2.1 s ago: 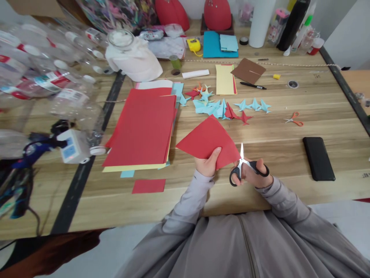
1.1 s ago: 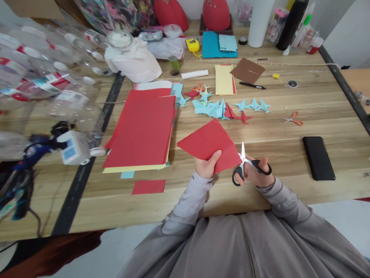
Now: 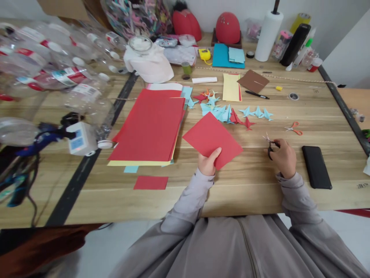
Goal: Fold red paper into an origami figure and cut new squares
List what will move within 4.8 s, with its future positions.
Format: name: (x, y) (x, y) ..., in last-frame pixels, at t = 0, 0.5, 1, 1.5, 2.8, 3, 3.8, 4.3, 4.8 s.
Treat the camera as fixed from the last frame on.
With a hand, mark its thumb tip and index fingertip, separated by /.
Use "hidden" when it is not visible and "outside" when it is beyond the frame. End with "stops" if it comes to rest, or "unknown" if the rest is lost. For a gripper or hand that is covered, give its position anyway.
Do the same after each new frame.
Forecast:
black-handled scissors: (270, 146) (271, 142) (255, 152) (261, 142) (273, 141) stops
red paper square: (212, 141) (218, 142) (226, 149) (237, 160) (232, 160) (232, 161) (234, 166) (231, 161) (231, 161)
red paper square: (212, 141) (218, 142) (226, 149) (237, 160) (232, 160) (232, 161) (234, 166) (231, 161) (231, 161)
left hand: (221, 147)/(215, 139) (225, 150)/(221, 144) (231, 156)/(228, 147) (240, 168)/(239, 158) (233, 155)/(232, 153) (232, 154)/(229, 152) (235, 159)/(234, 156) (231, 154)/(229, 151) (229, 151)/(229, 151)
right hand: (267, 148)/(273, 141) (264, 144)/(270, 138) (249, 155)/(250, 144) (251, 146)/(254, 139) (242, 149)/(244, 153) (250, 141)/(249, 148) (245, 144)/(247, 152) (248, 145)/(246, 151) (245, 149)/(247, 149)

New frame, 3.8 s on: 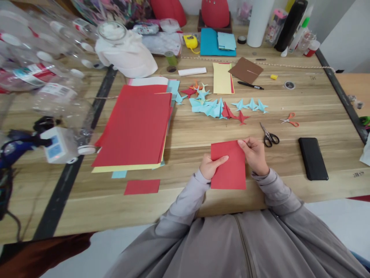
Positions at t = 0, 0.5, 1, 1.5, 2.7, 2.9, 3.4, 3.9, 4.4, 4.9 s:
red paper square: (228, 164) (225, 160) (224, 159) (227, 161) (224, 161) (225, 162) (225, 161) (222, 158) stops
red paper square: (228, 164) (224, 160) (224, 159) (227, 161) (224, 161) (225, 162) (225, 161) (222, 158) stops
left hand: (229, 157)/(228, 154) (224, 152)/(223, 149) (222, 150)/(222, 149) (226, 155)/(226, 151) (222, 152)/(222, 148) (223, 152)/(223, 148) (223, 151)/(222, 148) (220, 149)/(219, 147) (220, 151)/(220, 149) (224, 153)/(223, 150)
right hand: (239, 140)/(242, 148) (241, 142)/(240, 148) (238, 146)/(241, 146) (238, 145)/(239, 148) (233, 148)/(239, 152) stops

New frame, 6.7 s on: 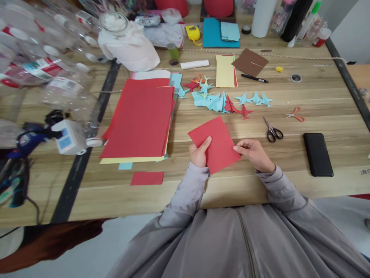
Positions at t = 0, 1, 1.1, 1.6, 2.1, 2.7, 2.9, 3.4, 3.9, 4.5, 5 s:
black-handled scissors: (272, 130) (272, 130) (272, 130) (272, 130) (272, 130) (272, 130) (272, 130) (272, 130) (253, 131) (252, 136) (251, 135)
red paper square: (215, 144) (213, 142) (214, 141) (224, 148) (216, 150) (228, 153) (228, 153) (219, 129) (212, 130) (206, 128) (206, 127)
red paper square: (215, 144) (213, 142) (214, 142) (210, 135) (183, 133) stops
left hand: (212, 137)/(210, 135) (215, 150)/(209, 141) (211, 151)/(205, 143) (217, 153)/(207, 138) (201, 143)/(190, 130) (209, 162)/(212, 159) (221, 153)/(227, 153) (216, 133)/(214, 131) (210, 135)/(209, 134) (206, 134)/(203, 132) (206, 134)/(203, 132)
right hand: (233, 148)/(236, 151) (234, 149)/(235, 146) (236, 148)/(236, 145) (234, 144)/(236, 145) (235, 152)/(236, 151) (250, 156)/(252, 154) (247, 158)/(249, 156) (274, 136)/(276, 134) (261, 134)/(261, 136) (248, 140)/(251, 142) (250, 143)/(250, 132)

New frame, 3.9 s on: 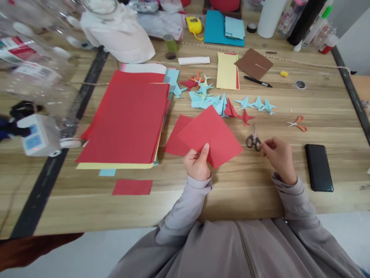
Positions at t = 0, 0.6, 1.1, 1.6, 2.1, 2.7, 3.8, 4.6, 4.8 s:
black-handled scissors: (254, 139) (253, 144) (252, 145) (256, 148) (248, 162) stops
left hand: (208, 143)/(207, 142) (203, 142)/(201, 140) (203, 143)/(200, 139) (205, 143)/(202, 140) (205, 142)/(201, 140) (206, 143)/(203, 140) (205, 143)/(203, 140) (209, 145)/(207, 144) (209, 145)/(208, 144)
right hand: (262, 143)/(262, 145) (248, 149)/(251, 150) (251, 153)/(251, 141) (257, 153)/(250, 141) (246, 168)/(238, 162) (243, 168)/(236, 162) (242, 169)/(235, 161) (243, 168)/(241, 168) (242, 169)/(242, 168)

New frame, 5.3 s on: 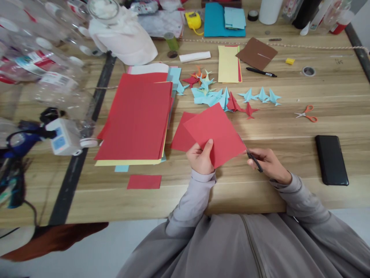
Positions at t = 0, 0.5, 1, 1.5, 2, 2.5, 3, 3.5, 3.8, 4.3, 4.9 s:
black-handled scissors: (252, 157) (251, 157) (281, 133) (285, 131) stops
red paper square: (215, 135) (215, 136) (217, 136) (237, 145) (240, 158) (237, 155) (234, 154) (233, 152) (237, 152) (236, 150) (232, 151)
left hand: (212, 139)/(211, 139) (211, 139)/(210, 139) (214, 139)/(212, 139) (230, 144)/(230, 144) (223, 161)/(231, 155) (222, 163)/(229, 156) (221, 159)/(227, 157) (228, 158)/(233, 156) (223, 158)/(230, 154) (224, 161)/(228, 160) (229, 163)/(234, 161)
right hand: (246, 162)/(239, 157) (245, 161)/(239, 156) (279, 137)/(286, 128) (252, 151)/(246, 141) (250, 155)/(242, 151) (254, 153)/(245, 148) (258, 150)/(250, 148) (243, 169)/(237, 158) (252, 159)/(246, 159) (251, 154)/(246, 149) (249, 162)/(241, 162)

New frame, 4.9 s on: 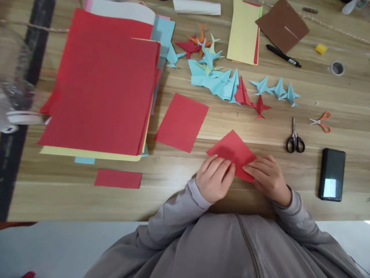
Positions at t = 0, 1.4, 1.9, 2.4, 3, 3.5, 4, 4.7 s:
left hand: (229, 170)/(235, 167) (247, 184)/(242, 161) stops
right hand: (253, 172)/(242, 170) (259, 149)/(261, 150) (260, 148)/(264, 146) (259, 148)/(265, 147) (259, 148)/(265, 149) (263, 150)/(267, 151) (263, 150)/(265, 151) (261, 153)/(258, 148)

